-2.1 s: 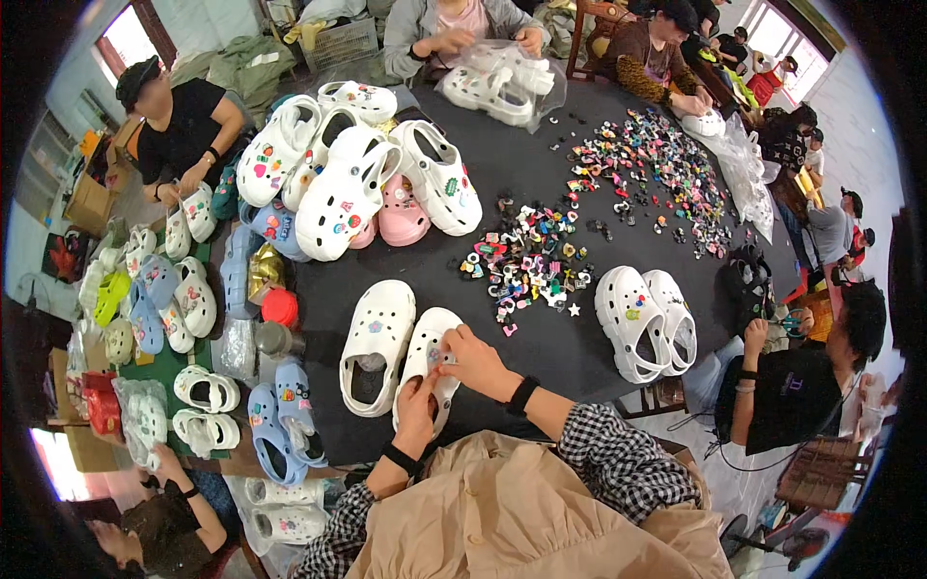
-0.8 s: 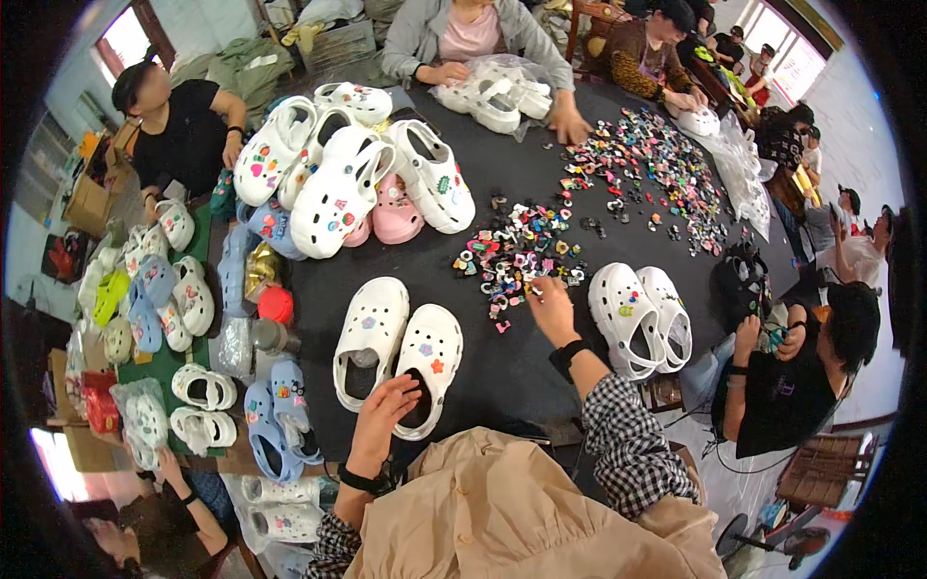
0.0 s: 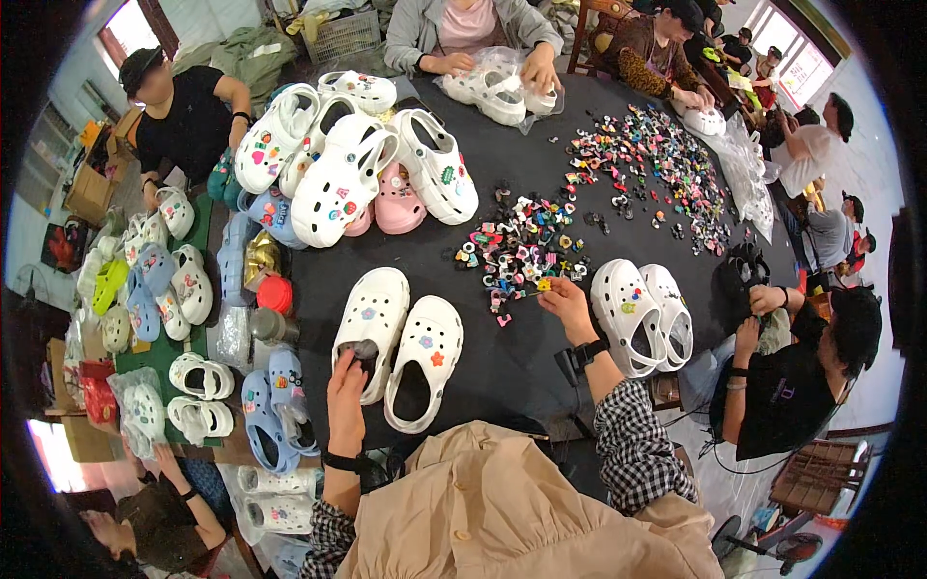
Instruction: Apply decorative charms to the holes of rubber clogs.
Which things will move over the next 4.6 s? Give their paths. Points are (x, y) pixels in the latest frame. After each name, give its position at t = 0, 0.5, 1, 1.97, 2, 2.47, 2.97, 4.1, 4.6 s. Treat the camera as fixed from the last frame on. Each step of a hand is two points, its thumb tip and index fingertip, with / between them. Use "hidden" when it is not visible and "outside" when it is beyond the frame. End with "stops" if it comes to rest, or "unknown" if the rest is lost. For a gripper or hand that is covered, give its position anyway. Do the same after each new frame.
white clog with blue flower charm: (371, 331) (373, 331) (372, 330) (374, 328) (374, 326) (375, 322) (366, 325) (371, 325) (353, 316)
yellow charm: (545, 285) (541, 280) (528, 299) (501, 318) (503, 319) (487, 278) hidden (607, 307) (642, 321)
left hand: (351, 370)/(347, 351) (345, 361)/(343, 347) (340, 342)/(351, 334) (355, 339)/(364, 333) (354, 338)/(364, 330) (344, 321)/(360, 333) (328, 349)/(335, 345) (350, 360)/(350, 352) (315, 331)/(330, 325)
right hand: (546, 289)/(544, 282) (546, 285)/(543, 276) (531, 308)/(529, 298) (506, 325)/(501, 315) (506, 325)/(502, 315) (492, 283)/(489, 276) (522, 278)/(517, 267) (608, 312)/(602, 301) (641, 329)/(640, 315)

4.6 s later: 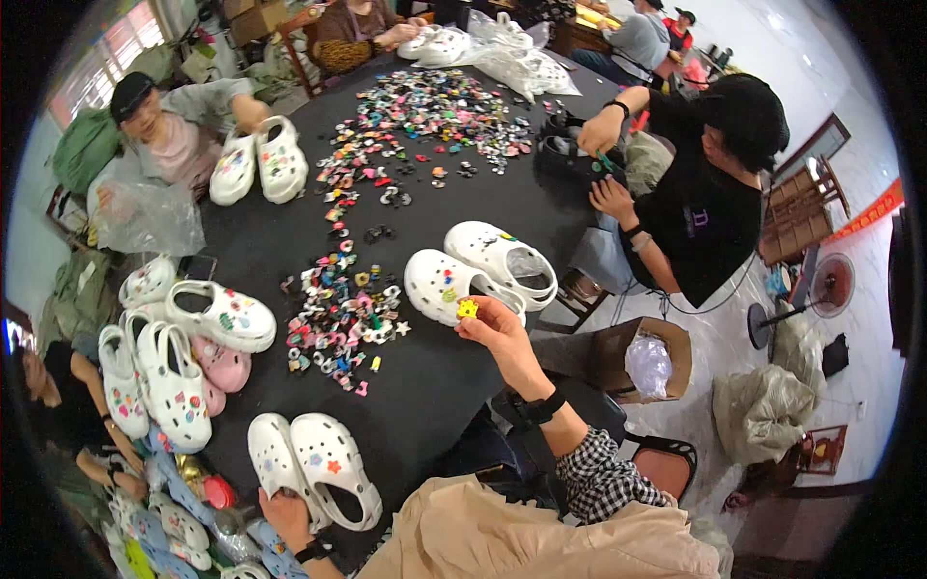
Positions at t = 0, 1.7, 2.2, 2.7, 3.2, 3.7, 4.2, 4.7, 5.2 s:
white clog with blue flower charm: (277, 463) (274, 471) (286, 464) (291, 465) (300, 472) (289, 470) (288, 468) (288, 472) (283, 477)
yellow charm: (466, 308) (456, 256) (425, 302) (377, 389) (340, 433) (337, 428) (348, 391) (466, 241) (477, 246)
left hand: (265, 492)/(272, 479) (276, 491)/(278, 480) (277, 479)/(280, 465) (286, 478)/(295, 472) (304, 490)/(302, 479) (310, 492)/(299, 479) (279, 489)/(288, 471) (275, 492)/(284, 476) (271, 500)/(279, 482)
right hand: (469, 319)/(462, 304) (469, 263)/(460, 256) (435, 299)/(432, 311) (383, 382)/(376, 391) (349, 438)/(337, 430) (343, 438)/(334, 429) (355, 399)/(347, 391) (470, 255)/(464, 241) (487, 247)/(469, 249)

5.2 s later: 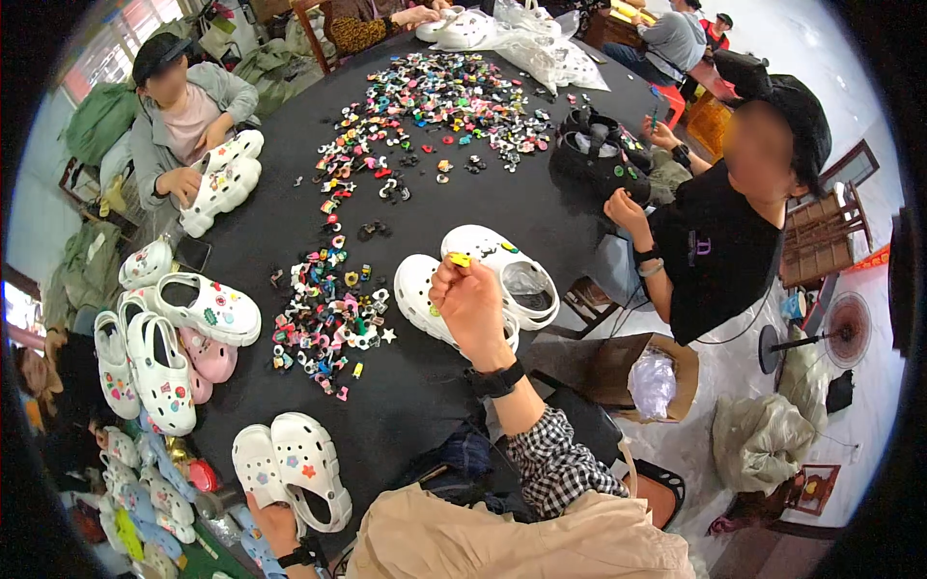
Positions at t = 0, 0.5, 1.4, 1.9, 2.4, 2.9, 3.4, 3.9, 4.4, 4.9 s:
white clog with blue flower charm: (261, 472) (256, 478) (256, 445) (256, 454) (265, 460) (269, 459) (273, 468) (276, 469) (271, 469) (260, 462)
yellow charm: (459, 259) (334, 385) hidden hidden (294, 496) (288, 507) (288, 497) (256, 486) (245, 471) hidden
left hand: (248, 494)/(257, 476) (259, 483)/(270, 467) (288, 442)/(283, 424) (286, 483)/(268, 461) (265, 494)/(274, 481) (293, 488)/(278, 473) (272, 482)/(275, 470) (281, 475)/(279, 462) (280, 476)/(282, 471) (282, 484)/(283, 476)
right hand: (471, 261)/(451, 262) (341, 401)/(332, 394) (353, 459)/(350, 453) (339, 489)/(341, 483) (303, 496)/(300, 493) (303, 505)/(297, 500) (312, 486)/(303, 480) (288, 464)/(280, 455) (265, 459)/(261, 451) (249, 466)/(246, 460)

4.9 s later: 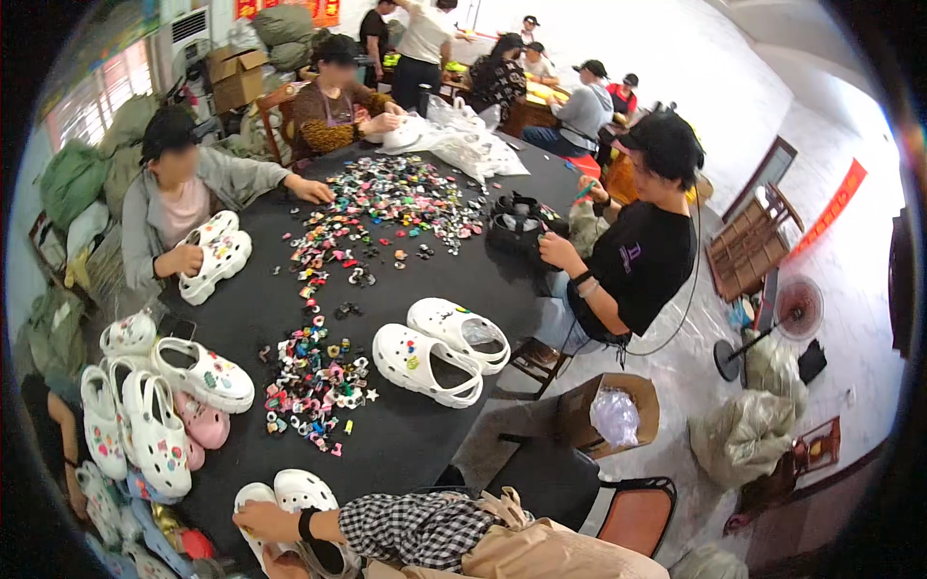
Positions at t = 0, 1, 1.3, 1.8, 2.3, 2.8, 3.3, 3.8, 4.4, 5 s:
white clog with blue flower charm: (258, 525) (262, 531) (263, 536) (263, 536) (262, 535) (264, 536) (264, 533) (263, 530) (262, 541) (262, 548)
white clog with blue and orange flower charms: (310, 505) (310, 505) (310, 505) (310, 505) (310, 505) (310, 505) (313, 525) (314, 521) (314, 510) (309, 515)
left hand: (283, 545)/(283, 539) (291, 552)/(275, 542) (272, 546)/(278, 536) (274, 547)/(273, 534) (266, 547)/(270, 531) (265, 545)/(270, 536) (264, 560)/(268, 548) (331, 567)/(294, 561) (333, 550)/(312, 549) (327, 546)/(319, 556)
right hand: (248, 528)/(244, 522) (256, 529)/(249, 521) (260, 526)/(254, 521) (273, 534)/(247, 518) (269, 533)/(244, 516) (264, 530)/(239, 508) (327, 513)/(297, 500) (338, 511)/(315, 475) (351, 509)/(331, 478) (397, 459)/(385, 450)

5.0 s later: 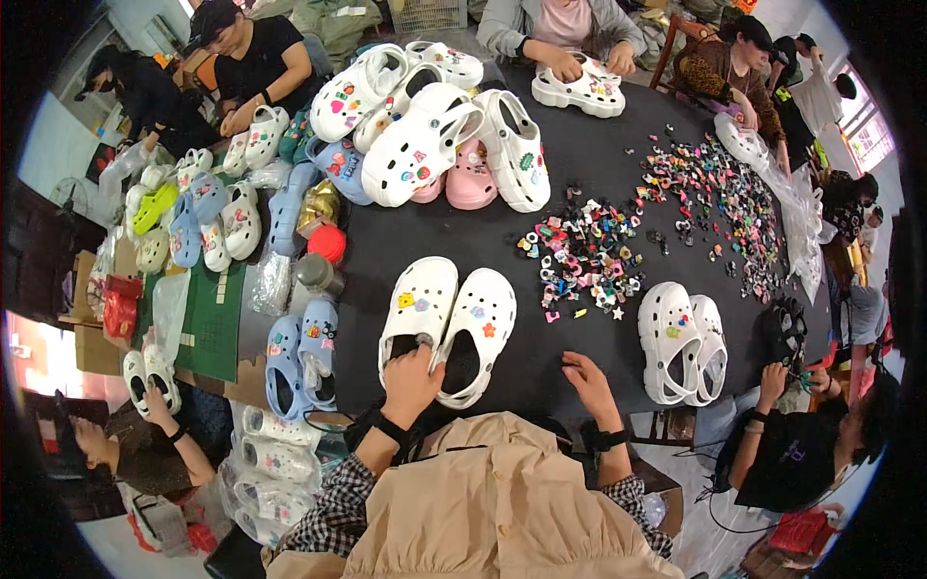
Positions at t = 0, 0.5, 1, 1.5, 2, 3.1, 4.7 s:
white clog with blue flower charm: (417, 317) (275, 343) (198, 359) (212, 366) (228, 369) stops
white clog with blue and orange flower charms: (477, 334) (339, 349) (230, 350) (245, 361) (252, 356) stops
yellow charm: (406, 300) (250, 343) (183, 356) hidden hidden hidden hidden
pair of white clogs with colorful charms: (681, 343) (681, 343) (681, 343) (681, 343) (675, 341) (555, 291) (488, 316)
left hand: (443, 364)/(425, 361) (313, 395)/(304, 402) (221, 375)/(214, 380) (235, 387)/(229, 385) (264, 370)/(265, 362) (385, 375)/(388, 363) (442, 354)/(423, 326)
right hand: (568, 371)/(567, 355) (577, 362)/(570, 354) (594, 357)/(590, 347) (686, 372)/(685, 363) (690, 376)/(704, 372) (588, 319)/(593, 312) (530, 352)/(544, 313)

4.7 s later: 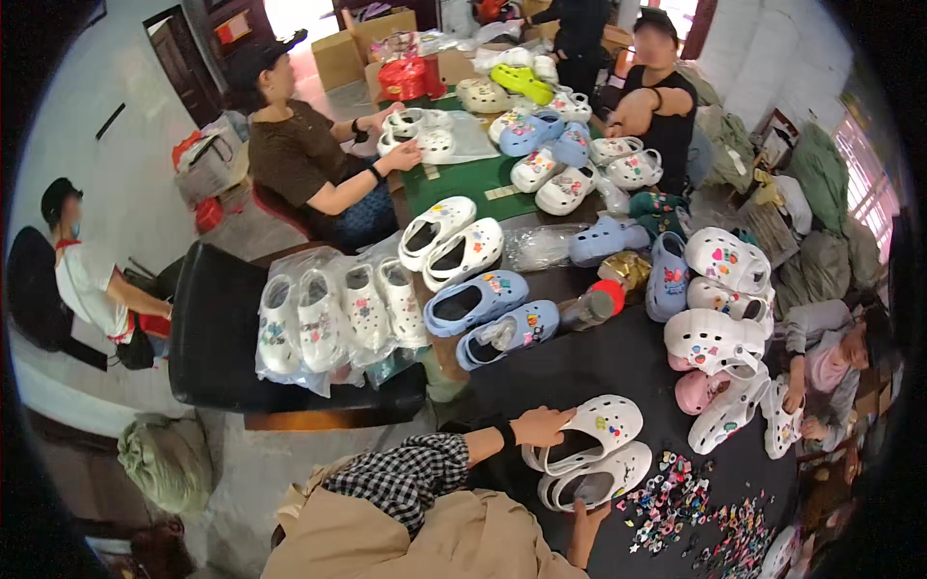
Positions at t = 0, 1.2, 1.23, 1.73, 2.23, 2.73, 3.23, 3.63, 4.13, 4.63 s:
pair of white clogs with colorful charms: (589, 452) (566, 453) (563, 454) hidden hidden hidden hidden hidden (562, 439) (562, 439)
dark green bag: hidden hidden hidden (103, 292) (103, 292) (103, 292) (103, 292) (126, 283) (116, 309) (170, 318)
left hand: (557, 437)/(570, 409) (185, 408)/(187, 407) (178, 399)/(182, 399) (133, 344)/(132, 348) (135, 354)/(140, 352) (133, 374)/(138, 372) (132, 345)/(138, 341) (142, 304)/(135, 312) (91, 336)/(84, 319) (102, 326)/(100, 313)
right hand: (579, 500)/(609, 492) (576, 461)/(576, 460) (563, 459)/(563, 458) (337, 404)/(337, 392) (355, 400)/(357, 388) (369, 400)/(368, 394) (264, 403)/(268, 399) (246, 406)/(248, 402) (254, 413)/(261, 409) (239, 397)/(256, 348)

